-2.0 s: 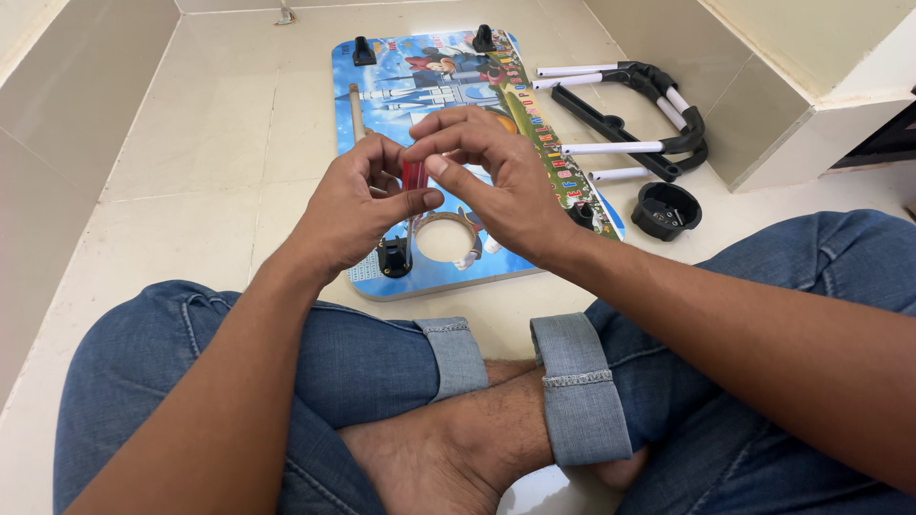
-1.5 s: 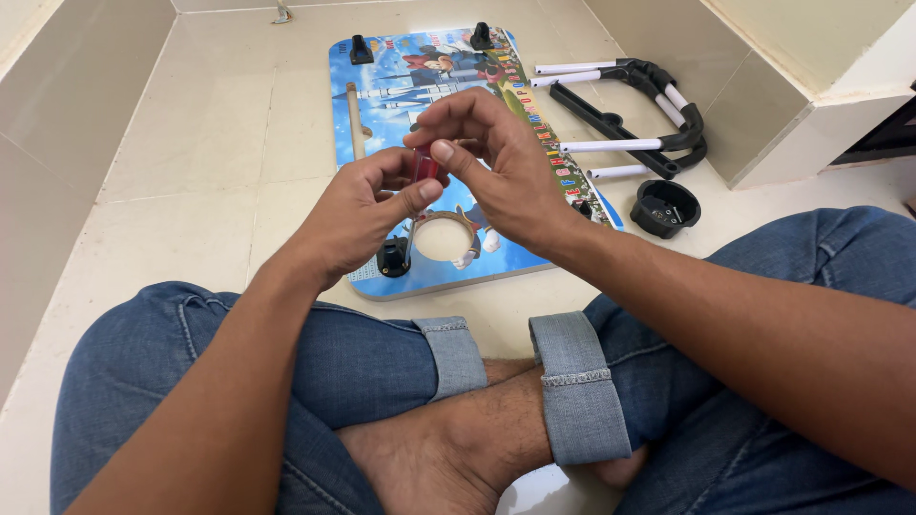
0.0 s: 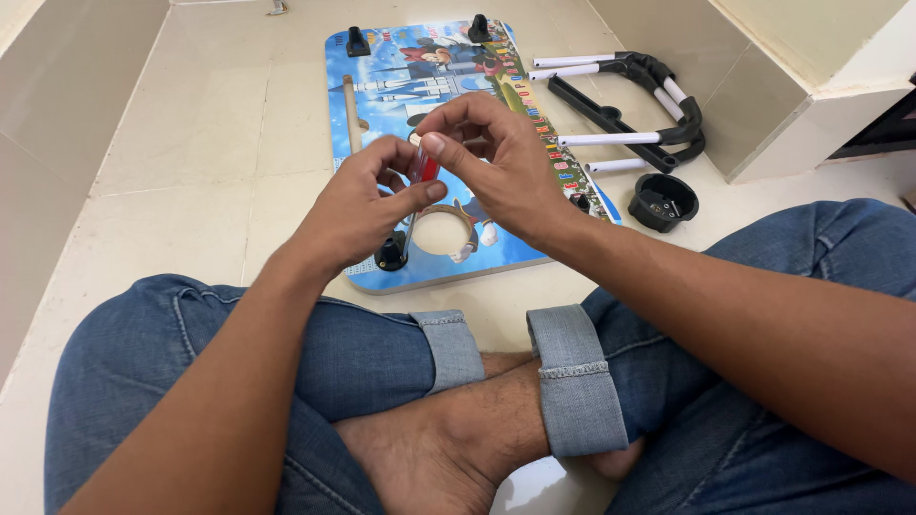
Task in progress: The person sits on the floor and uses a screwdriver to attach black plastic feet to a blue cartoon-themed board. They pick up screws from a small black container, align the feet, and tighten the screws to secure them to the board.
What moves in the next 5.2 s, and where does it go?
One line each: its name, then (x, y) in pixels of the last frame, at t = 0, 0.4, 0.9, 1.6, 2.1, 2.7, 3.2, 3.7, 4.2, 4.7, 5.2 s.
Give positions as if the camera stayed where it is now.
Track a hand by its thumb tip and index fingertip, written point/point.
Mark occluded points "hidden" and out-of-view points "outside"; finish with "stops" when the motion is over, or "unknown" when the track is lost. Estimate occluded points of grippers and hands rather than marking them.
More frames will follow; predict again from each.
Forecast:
left hand: (445, 191)/(431, 173) (427, 190)/(428, 183) (430, 190)/(431, 173) (439, 208)/(413, 183) (440, 214)/(413, 193) (398, 245)/(405, 234) (389, 264)/(400, 243) (398, 261)/(403, 248) (395, 271)/(403, 252) stops
right hand: (431, 141)/(428, 132) (440, 132)/(422, 117) (442, 134)/(427, 121) (433, 146)/(444, 137) (439, 139)/(433, 131) (450, 134)/(431, 105) (436, 145)/(419, 119) (426, 151)/(418, 133) (427, 149)/(423, 133) (429, 150)/(428, 134) (422, 158)/(420, 137)

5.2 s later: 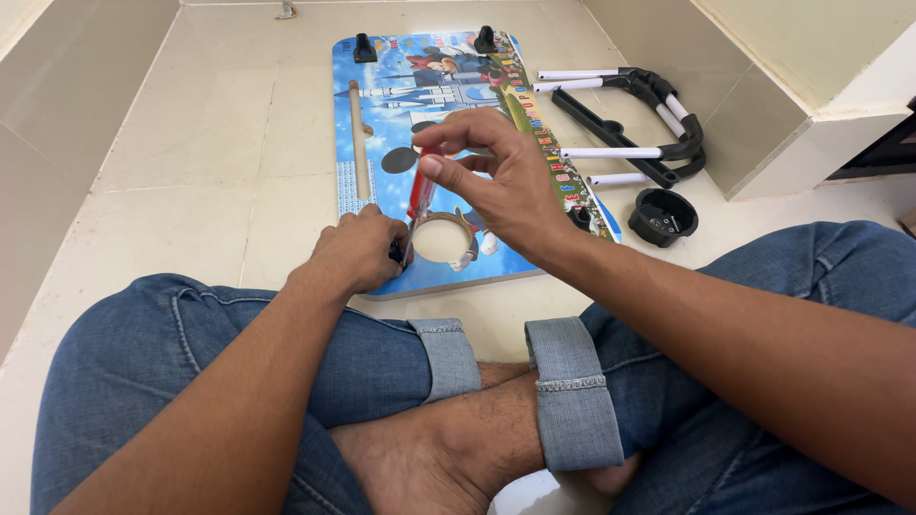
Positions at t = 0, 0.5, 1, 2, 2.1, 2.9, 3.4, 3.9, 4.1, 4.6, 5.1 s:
red-handled screwdriver: (418, 207) (419, 201) (450, 229) (452, 184) (460, 169) (411, 96) (375, 151) (332, 179) (319, 182) (283, 187) (332, 173)
left hand: (395, 276)/(403, 261) (395, 278)/(401, 262) (400, 274)/(405, 261) (413, 264)/(406, 254) (423, 256)/(413, 246) (451, 199)/(443, 202) (437, 183)/(426, 195) (432, 178)/(426, 189) (412, 161)/(404, 177) (389, 177)/(379, 187) (430, 201)/(422, 216)
right hand: (426, 168)/(424, 146) (449, 144)/(426, 132) (442, 150)/(431, 116) (464, 139)/(461, 134) (470, 125)/(467, 124) (449, 197)/(431, 165) (432, 195)/(433, 175) (440, 191)/(434, 170) (448, 185)/(435, 155) (605, 183)/(614, 181) (556, 179)/(562, 175)

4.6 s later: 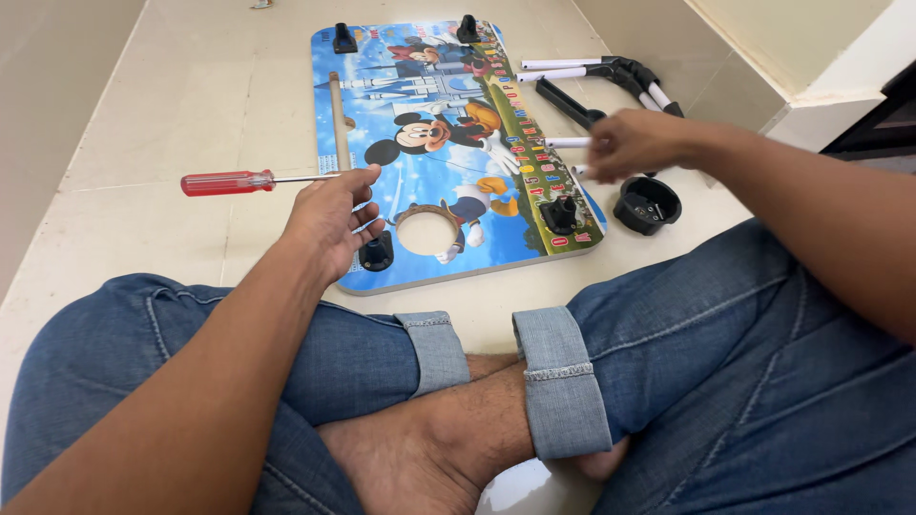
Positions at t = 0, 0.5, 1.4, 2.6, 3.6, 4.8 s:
red-handled screwdriver: (266, 180) (317, 165) (525, 142) (511, 175) (463, 217) (506, 219)
blue cartoon board: (437, 146) (437, 146) (434, 145) (381, 145) (380, 147) (405, 152)
left hand: (375, 168)/(365, 179) (418, 193)/(410, 208) (392, 235)/(369, 208) (428, 233)/(403, 205) (228, 209)/(205, 206) (253, 261)/(302, 194)
right hand: (594, 173)/(603, 170) (546, 170)/(552, 166) (523, 157)/(523, 175) (498, 176)/(484, 194) (460, 235)/(445, 250) (517, 237)/(522, 247)

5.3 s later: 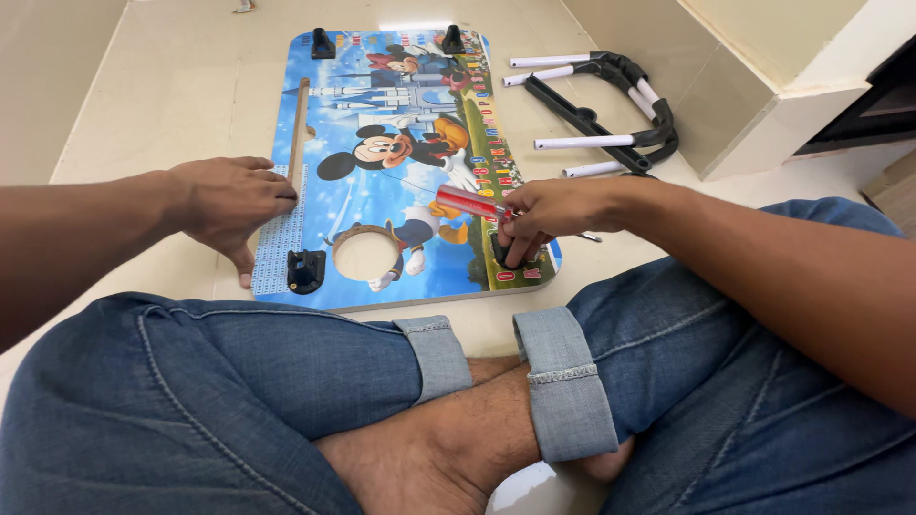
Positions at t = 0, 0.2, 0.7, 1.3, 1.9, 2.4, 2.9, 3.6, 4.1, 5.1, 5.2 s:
red-handled screwdriver: (498, 212) (510, 193) (527, 150) (524, 143) (504, 186) (529, 156) (533, 168) (546, 168) (547, 143) stops
blue cartoon board: (395, 154) (396, 152) (369, 145) (358, 140) (351, 140) (330, 147) (333, 148) (336, 154) stops
left hand: (244, 295)/(290, 202) (252, 295)/(281, 205) (300, 293)/(305, 210) (360, 287)/(323, 228) (321, 242)/(290, 192) (351, 238)/(326, 225) (315, 245)/(306, 210) (320, 248)/(288, 222) (321, 229)/(305, 223) (148, 199)/(114, 201) (132, 195)/(104, 198)
right hand: (505, 228)/(508, 241) (511, 211)/(511, 224) (516, 165)/(511, 172) (517, 163)/(512, 170) (503, 206)/(502, 214) (522, 171)/(514, 180) (532, 179)/(522, 193) (545, 183)/(539, 192) (538, 157)/(530, 167) stops

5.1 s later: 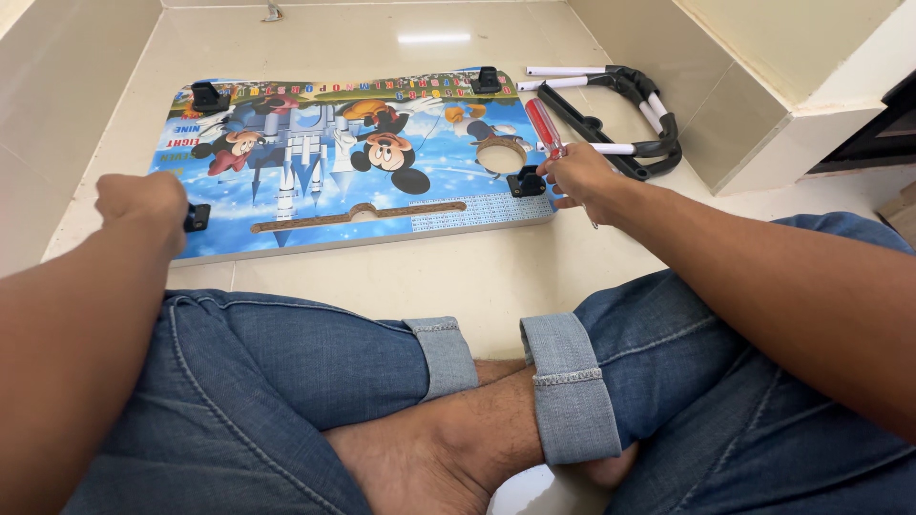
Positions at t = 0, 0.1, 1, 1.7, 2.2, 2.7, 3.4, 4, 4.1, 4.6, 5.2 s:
red-handled screwdriver: (555, 149) (555, 148) (556, 142) (516, 202) (523, 200) (526, 199) (612, 133) (701, 107) (706, 102) (641, 136) (673, 105)
black and white U-shaped table leg: (655, 104) (655, 104) (655, 104) (655, 104) (655, 104) (655, 104) (655, 104) (655, 104) (655, 104) (655, 104) (658, 78)
left hand: (165, 194)/(132, 195) (150, 190)/(123, 192) (243, 221)/(219, 209) (338, 252)/(357, 203) (316, 246)/(322, 215) (311, 191)/(287, 213) (51, 139)/(149, 165) (99, 112)/(172, 155) (152, 110)/(195, 157) (216, 120)/(233, 155) (228, 130)/(237, 170)
right hand: (548, 164)/(541, 175) (548, 164)/(540, 175) (546, 154)/(538, 163) (521, 217)/(525, 213) (524, 214)/(529, 220) (527, 215)/(529, 217) (596, 134)/(577, 133) (688, 116)/(665, 120) (692, 108)/(672, 117) (637, 148)/(629, 162) (658, 108)/(645, 117)

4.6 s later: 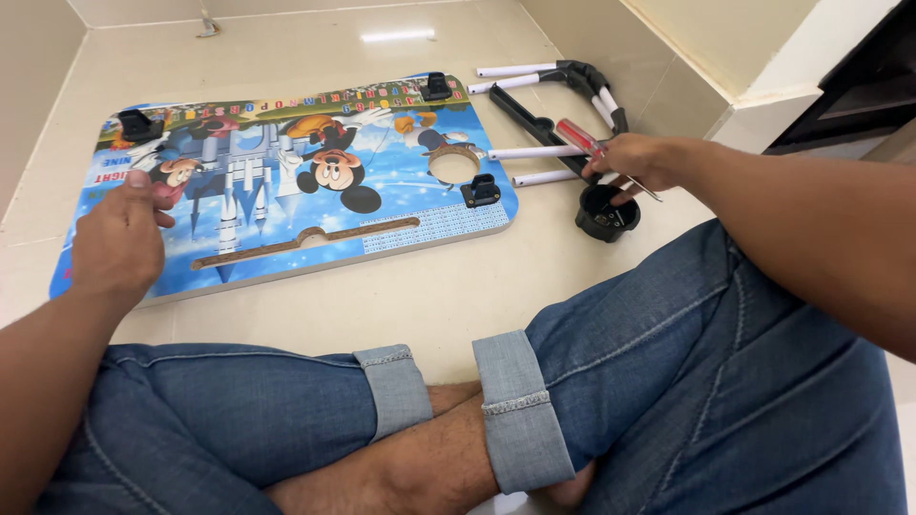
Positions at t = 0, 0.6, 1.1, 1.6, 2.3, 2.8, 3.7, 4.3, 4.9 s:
red-handled screwdriver: (598, 152) (628, 119) (654, 114) (632, 164) (617, 132) (607, 121) (594, 197) (587, 204) (588, 209)
left hand: (136, 174)/(165, 205) (153, 182)/(172, 219) (157, 185)/(176, 224) (161, 189)/(184, 230) (181, 236)/(178, 230) (139, 261)/(92, 269) (128, 260)/(100, 253) stops
right hand: (596, 164)/(589, 178) (613, 122)/(602, 131) (644, 118)/(629, 122) (623, 174)/(614, 188) (603, 151)/(603, 155) (604, 140)/(598, 139) (599, 226)/(606, 215) (599, 222)/(604, 214) (593, 228)/(598, 219)

